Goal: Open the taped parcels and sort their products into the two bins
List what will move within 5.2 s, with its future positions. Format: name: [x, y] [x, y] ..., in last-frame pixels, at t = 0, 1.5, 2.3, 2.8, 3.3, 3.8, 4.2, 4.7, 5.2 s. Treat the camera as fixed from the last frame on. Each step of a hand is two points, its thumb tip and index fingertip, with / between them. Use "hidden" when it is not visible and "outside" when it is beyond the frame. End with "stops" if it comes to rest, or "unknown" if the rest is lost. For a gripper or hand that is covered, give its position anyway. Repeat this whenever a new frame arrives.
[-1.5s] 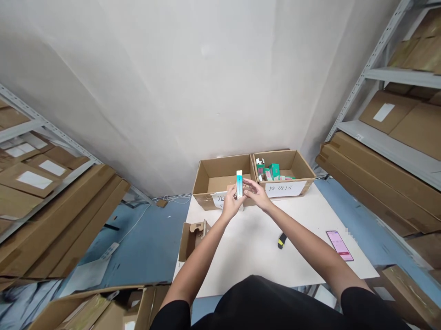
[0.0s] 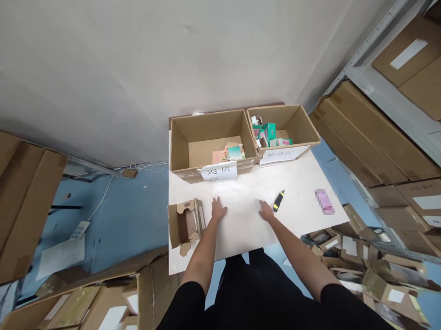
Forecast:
open cardboard box with plastic padding: [186, 225] [210, 235] outside hidden hidden hidden hidden hidden hidden
left hand: [229, 208]/[221, 196] [209, 248]/[215, 243] [415, 298]/[416, 300] [439, 317]/outside [270, 274]/[274, 256] outside outside outside outside
right hand: [259, 210]/[258, 201] [212, 241]/[212, 232] outside outside [295, 258]/[291, 244] outside outside outside outside

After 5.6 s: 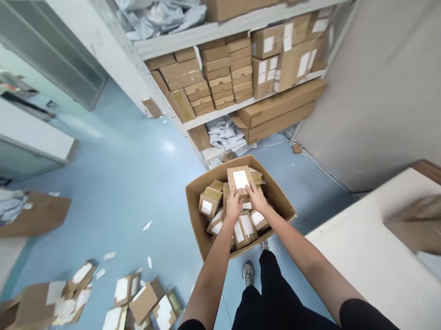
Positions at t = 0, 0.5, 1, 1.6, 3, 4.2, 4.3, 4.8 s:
small taped parcel with white label: [240, 181] [360, 230] [418, 324] [432, 318] outside outside outside outside
left hand: [241, 200]/[242, 189] [343, 256]/[361, 248] outside/[416, 322] outside outside outside outside outside
right hand: [253, 198]/[245, 185] [368, 273]/[367, 247] outside outside outside outside outside outside

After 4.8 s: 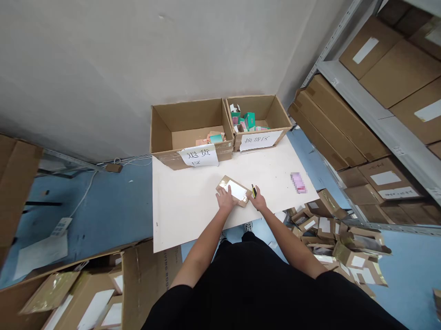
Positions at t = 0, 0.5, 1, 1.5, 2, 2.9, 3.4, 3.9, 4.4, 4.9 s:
black and yellow utility knife: [254, 192] [256, 186] [256, 194] [256, 194] [257, 194] [248, 183] [252, 182] [259, 183] [261, 191] [258, 188]
left hand: [239, 201]/[228, 186] [242, 198]/[240, 186] stops
right hand: [249, 195]/[256, 187] [253, 184]/[253, 180] [251, 189]/[253, 193] [251, 189]/[253, 193] [251, 191]/[255, 195] [240, 187]/[245, 187] [244, 185]/[249, 184] [256, 178]/[255, 182] [256, 188]/[259, 191] [255, 189]/[256, 189]

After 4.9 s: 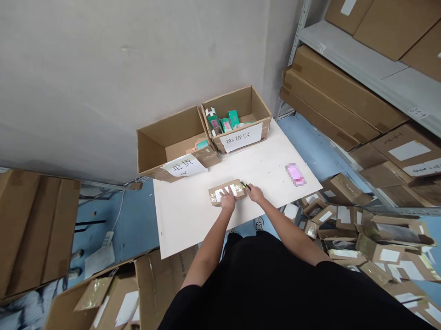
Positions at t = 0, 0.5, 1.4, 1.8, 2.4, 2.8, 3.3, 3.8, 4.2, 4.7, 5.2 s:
small taped parcel with white label: [227, 192] [227, 192] [230, 193] [228, 194] [202, 199] [195, 206] [198, 204] stops
black and yellow utility knife: [247, 188] [247, 188] [247, 182] [235, 187] [215, 197] [202, 203] [192, 196] [192, 197] [191, 197] [196, 202] [209, 212]
left hand: [237, 198]/[229, 187] [238, 198]/[229, 187] [228, 197]/[220, 191] [232, 206]/[227, 193] [199, 217]/[199, 207] [196, 217]/[190, 197] [201, 215]/[193, 198] stops
right hand: [246, 189]/[247, 190] [244, 189]/[247, 191] [238, 185]/[245, 183] unknown

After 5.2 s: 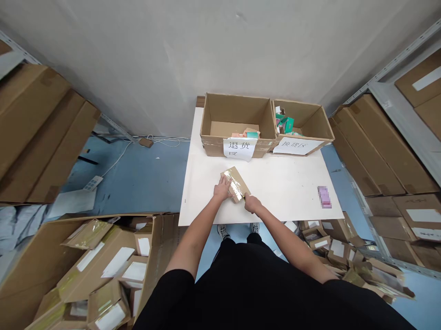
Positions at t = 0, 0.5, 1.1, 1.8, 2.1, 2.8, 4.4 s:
small taped parcel with white label: [236, 184] [245, 185] [257, 188] [257, 188] [258, 189] [260, 184] [259, 180]
black and yellow utility knife: [245, 197] [271, 201] [272, 193] [270, 192] [275, 191] [281, 199] hidden
left hand: [234, 196]/[231, 178] [253, 195]/[241, 182] [265, 196]/[251, 186] [265, 197]/[251, 186] [266, 197]/[251, 187] [267, 194]/[265, 185] [260, 190]/[254, 183]
right hand: [242, 205]/[243, 199] [270, 200]/[269, 196] [272, 195]/[269, 192] [274, 196]/[269, 193] [281, 197]/[274, 194] [280, 192]/[280, 194] unknown

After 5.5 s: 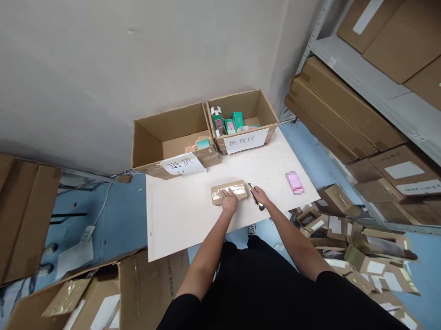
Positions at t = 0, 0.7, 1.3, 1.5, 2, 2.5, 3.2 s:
small taped parcel with white label: [229, 192] [228, 191] [232, 192] [230, 194] [227, 199] [212, 201] [210, 206]
black and yellow utility knife: [256, 196] [258, 203] [270, 191] stops
left hand: [238, 200]/[229, 189] [235, 199]/[228, 189] [228, 195]/[222, 184] [227, 197]/[220, 192] [219, 198]/[217, 203] [198, 206]/[197, 200] [213, 227]/[212, 223]
right hand: [250, 187]/[252, 192] [251, 196]/[254, 198] [246, 191]/[252, 187] [236, 191]/[241, 188] [232, 190]/[236, 181] [218, 198]/[218, 186] [215, 196]/[210, 194]

